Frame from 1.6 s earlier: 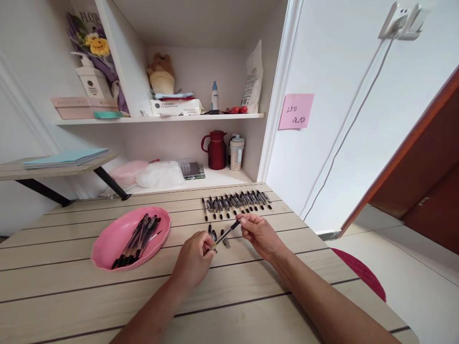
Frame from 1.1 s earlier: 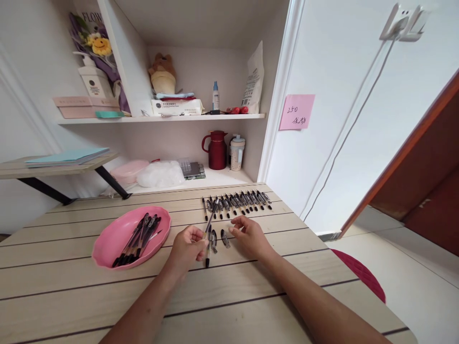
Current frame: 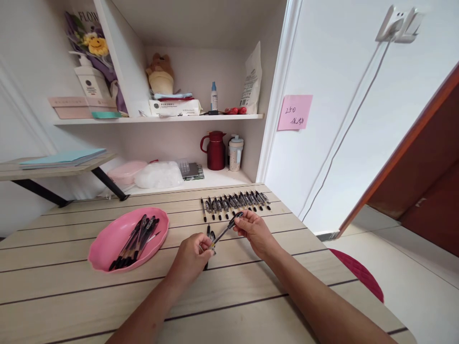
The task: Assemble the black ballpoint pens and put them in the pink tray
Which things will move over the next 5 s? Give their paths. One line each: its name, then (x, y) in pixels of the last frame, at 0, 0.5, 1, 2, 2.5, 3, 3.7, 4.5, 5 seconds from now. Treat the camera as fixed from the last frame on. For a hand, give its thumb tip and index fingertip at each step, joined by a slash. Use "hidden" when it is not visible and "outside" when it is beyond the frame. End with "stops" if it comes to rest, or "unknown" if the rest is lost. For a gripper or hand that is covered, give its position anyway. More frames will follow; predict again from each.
black ballpoint pen: (222, 233) (212, 223) (182, 208) (135, 233) hidden hidden hidden hidden hidden
black ballpoint pen: (208, 243) (208, 243) (208, 243) (208, 243) (208, 243) (208, 243) (200, 236) (198, 227) (194, 227)
clear and black pen cap: (235, 220) (223, 208) (191, 193) hidden hidden hidden hidden hidden hidden
left hand: (212, 253)/(212, 251) (203, 242)/(207, 240) (173, 225)/(175, 226) (135, 250)/(133, 248) (144, 243)/(135, 225) (193, 242)/(196, 237) (198, 245)/(202, 239) (201, 229)/(205, 230) (198, 231)/(203, 226)
right hand: (236, 219)/(238, 215) (220, 210)/(224, 215) (219, 227)/(221, 231) (222, 235)/(223, 238) (222, 235)/(223, 239) (216, 251)/(219, 247) (227, 236)/(223, 237) (206, 206)/(207, 209) (202, 208)/(208, 214)

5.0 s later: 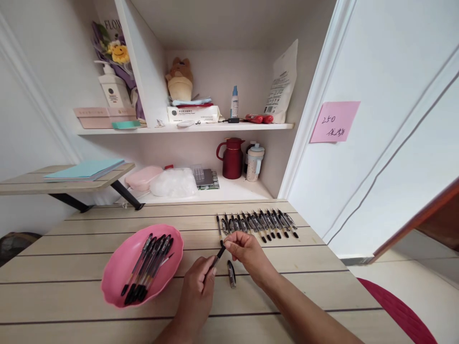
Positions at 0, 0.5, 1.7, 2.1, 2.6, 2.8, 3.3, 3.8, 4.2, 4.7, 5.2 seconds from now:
clear and black pen cap: (232, 273) (232, 273) (232, 273) (232, 273) (232, 273) (232, 273) (232, 273) (230, 250) (235, 230) (224, 249) (223, 253)
left hand: (217, 269)/(222, 259) (218, 266)/(221, 258) (219, 268)/(224, 266) (219, 269)/(222, 267) (219, 269)/(222, 265) (219, 269)/(224, 264) (219, 268)/(222, 263) (215, 266)/(216, 260) (219, 268)/(221, 263) (219, 270)/(222, 267) (217, 272)/(223, 269)
right hand: (224, 242)/(229, 247) (224, 240)/(222, 240) (227, 248)/(223, 242) (227, 247)/(227, 245) (226, 246)/(225, 244) (226, 246)/(226, 243) (227, 244)/(223, 243) (229, 258)/(225, 250) (233, 230)/(235, 225) (220, 249)/(222, 246) (218, 252)/(220, 250)

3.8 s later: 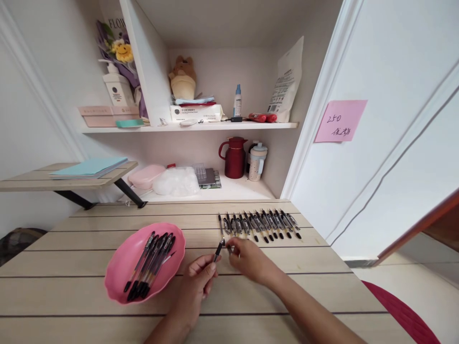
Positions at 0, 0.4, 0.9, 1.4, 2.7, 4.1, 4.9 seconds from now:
black ballpoint pen: (221, 226) (221, 226) (221, 226) (221, 226) (217, 236) (219, 249) (223, 248)
clear and black pen cap: (232, 249) (237, 229) (226, 248) (225, 253) hidden hidden hidden
left hand: (217, 265)/(218, 259) (221, 267)/(222, 262) (221, 269)/(224, 266) (219, 271)/(224, 268) (213, 244)/(213, 236) (222, 252)/(225, 249) (224, 254)/(227, 250)
right hand: (231, 257)/(226, 249) (235, 229)/(237, 224) (221, 248)/(224, 245) (220, 251)/(222, 249) (217, 246)/(221, 245) (230, 223)/(230, 223) (226, 227)/(229, 232)

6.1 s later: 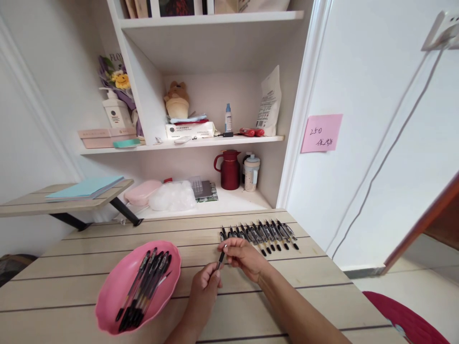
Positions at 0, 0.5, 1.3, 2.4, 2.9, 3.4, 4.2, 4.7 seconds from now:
black ballpoint pen: (219, 266) (219, 266) (208, 260) (216, 260) (215, 265) (177, 245) hidden hidden
black ballpoint pen: (224, 233) (224, 233) (224, 233) (224, 233) (224, 233) (224, 233) (201, 253) (205, 276)
clear and black pen cap: (222, 236) (222, 236) hidden (221, 242) (218, 253) (188, 231) hidden hidden
left hand: (221, 272)/(225, 268) (220, 272)/(224, 267) (212, 263)/(214, 260) (219, 268)/(222, 265) (221, 270)/(219, 266) (177, 252)/(179, 247) (203, 243)/(203, 242) (213, 261)/(211, 256)
right hand: (221, 249)/(224, 251) (224, 241)/(226, 248) (220, 235)/(220, 228) (219, 237)/(221, 233) (215, 248)/(216, 245) (241, 225)/(242, 233) (207, 267)/(209, 278) (231, 245)/(235, 245)

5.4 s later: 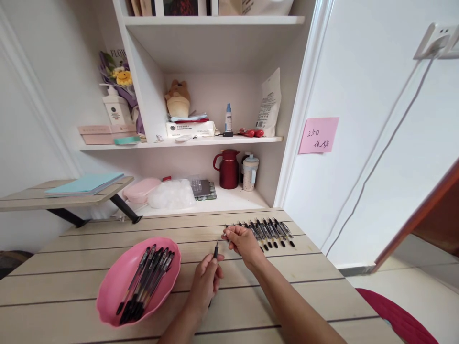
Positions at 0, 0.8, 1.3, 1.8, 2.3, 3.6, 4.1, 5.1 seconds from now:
black ballpoint pen: (214, 268) (216, 263) (215, 262) (215, 262) (215, 261) (216, 259) (217, 258) (171, 242)
clear and black pen cap: (228, 233) (228, 233) (228, 233) (228, 233) (228, 233) (229, 225) (222, 239) (182, 229)
left hand: (219, 259)/(224, 259) (221, 263)/(222, 267) (220, 261)/(222, 266) (219, 261)/(221, 267) (218, 262)/(220, 267) (219, 259)/(222, 259) (220, 263)/(218, 272) (171, 247)/(176, 242)
right hand: (225, 230)/(225, 235) (216, 243)/(221, 247) (217, 245)/(219, 244) (216, 245)/(221, 246) (218, 244)/(221, 246) (227, 228)/(231, 225) (219, 242)/(221, 242) (239, 228)/(243, 237)

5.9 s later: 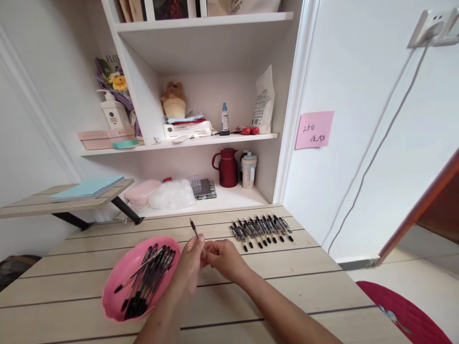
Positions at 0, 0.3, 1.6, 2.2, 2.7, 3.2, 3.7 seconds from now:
black ballpoint pen: (198, 239) (205, 256) (216, 259) stops
left hand: (207, 239)/(208, 238) (212, 252)/(213, 254) (223, 260)/(223, 268) (223, 261)/(224, 266) stops
right hand: (208, 255)/(207, 263) (237, 237)/(238, 238) (221, 233)/(223, 236) (223, 234)/(226, 238) (222, 235)/(222, 236) (222, 238)/(223, 237) (220, 239)/(221, 238)

